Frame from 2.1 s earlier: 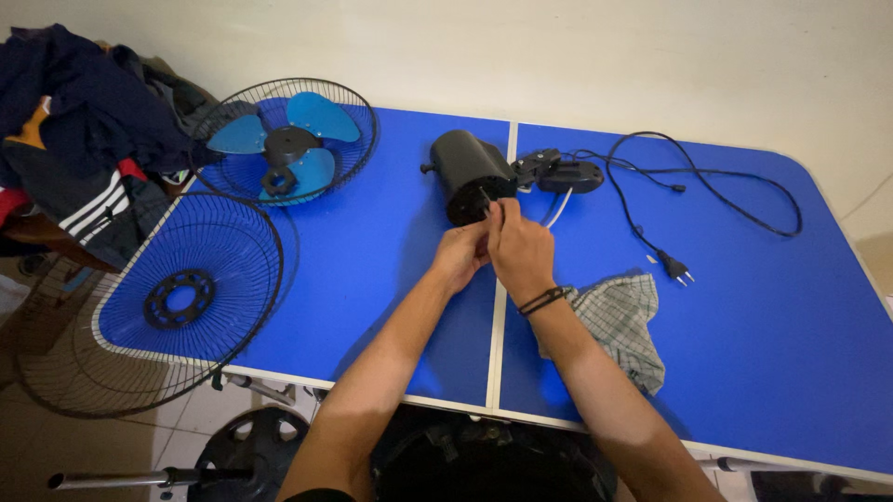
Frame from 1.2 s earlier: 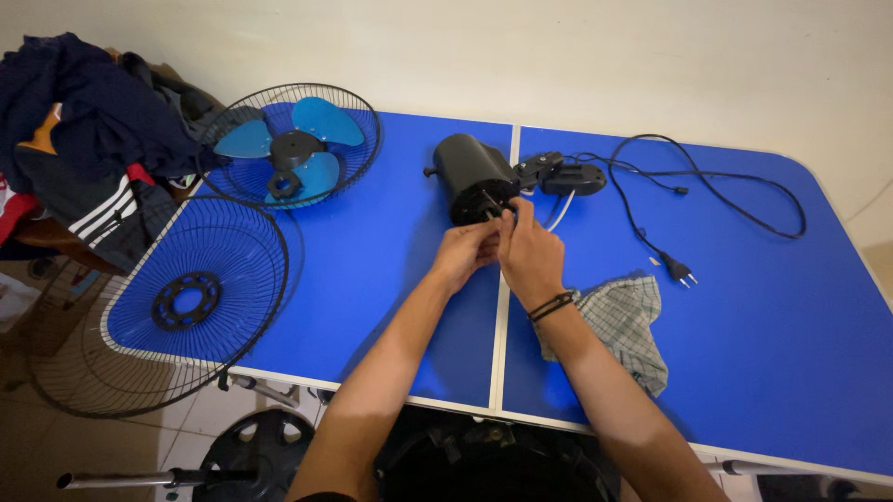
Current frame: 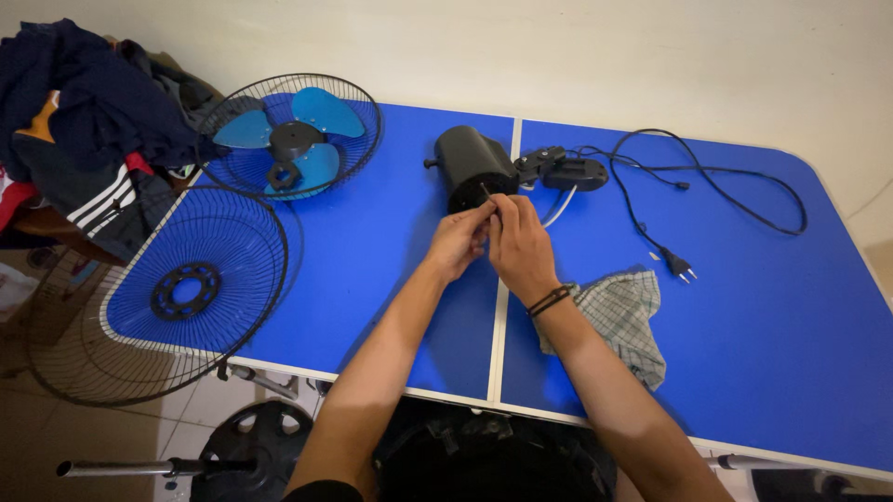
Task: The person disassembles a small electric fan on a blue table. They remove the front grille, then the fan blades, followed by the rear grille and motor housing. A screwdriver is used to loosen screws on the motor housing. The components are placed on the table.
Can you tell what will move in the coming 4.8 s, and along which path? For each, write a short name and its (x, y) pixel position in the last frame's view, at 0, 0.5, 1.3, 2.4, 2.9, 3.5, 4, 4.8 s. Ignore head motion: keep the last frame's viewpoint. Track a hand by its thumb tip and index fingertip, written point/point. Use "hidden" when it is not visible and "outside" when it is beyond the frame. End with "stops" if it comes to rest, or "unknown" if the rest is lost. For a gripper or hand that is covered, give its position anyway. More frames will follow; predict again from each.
right hand: (494, 217)/(497, 196) (487, 221)/(511, 208) (493, 221)/(499, 210) (497, 210)/(502, 201) (494, 210)/(499, 190) (498, 206)/(503, 215) (497, 213)/(501, 197) (500, 203)/(506, 215)

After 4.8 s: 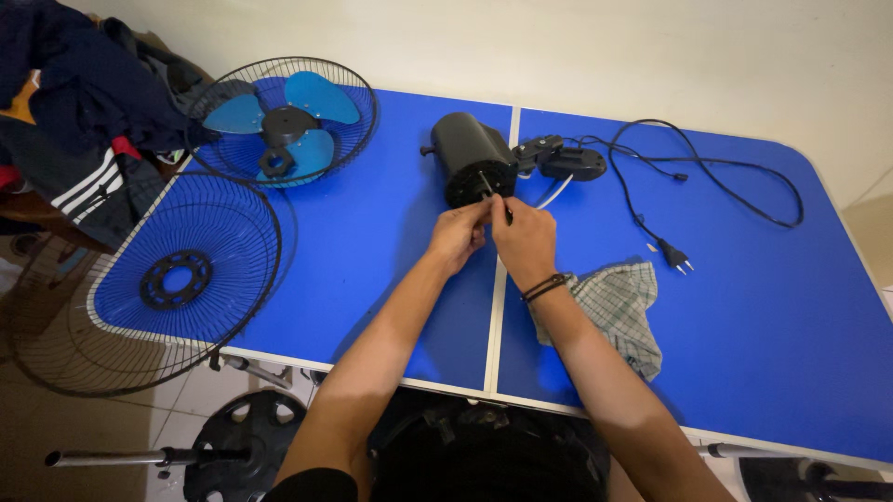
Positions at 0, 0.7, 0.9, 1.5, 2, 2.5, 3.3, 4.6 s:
left hand: (486, 200)/(496, 207) (483, 200)/(492, 213) (488, 199)/(493, 215) (482, 205)/(492, 212) (487, 202)/(495, 209) (492, 212)/(503, 211) (467, 183)/(412, 137) (462, 182)/(423, 147)
right hand: (495, 195)/(501, 207) (481, 196)/(497, 197) (490, 190)/(507, 214) (484, 199)/(496, 187) (496, 201)/(502, 190) (503, 205)/(512, 194) (492, 212)/(498, 205) (490, 211)/(495, 206)

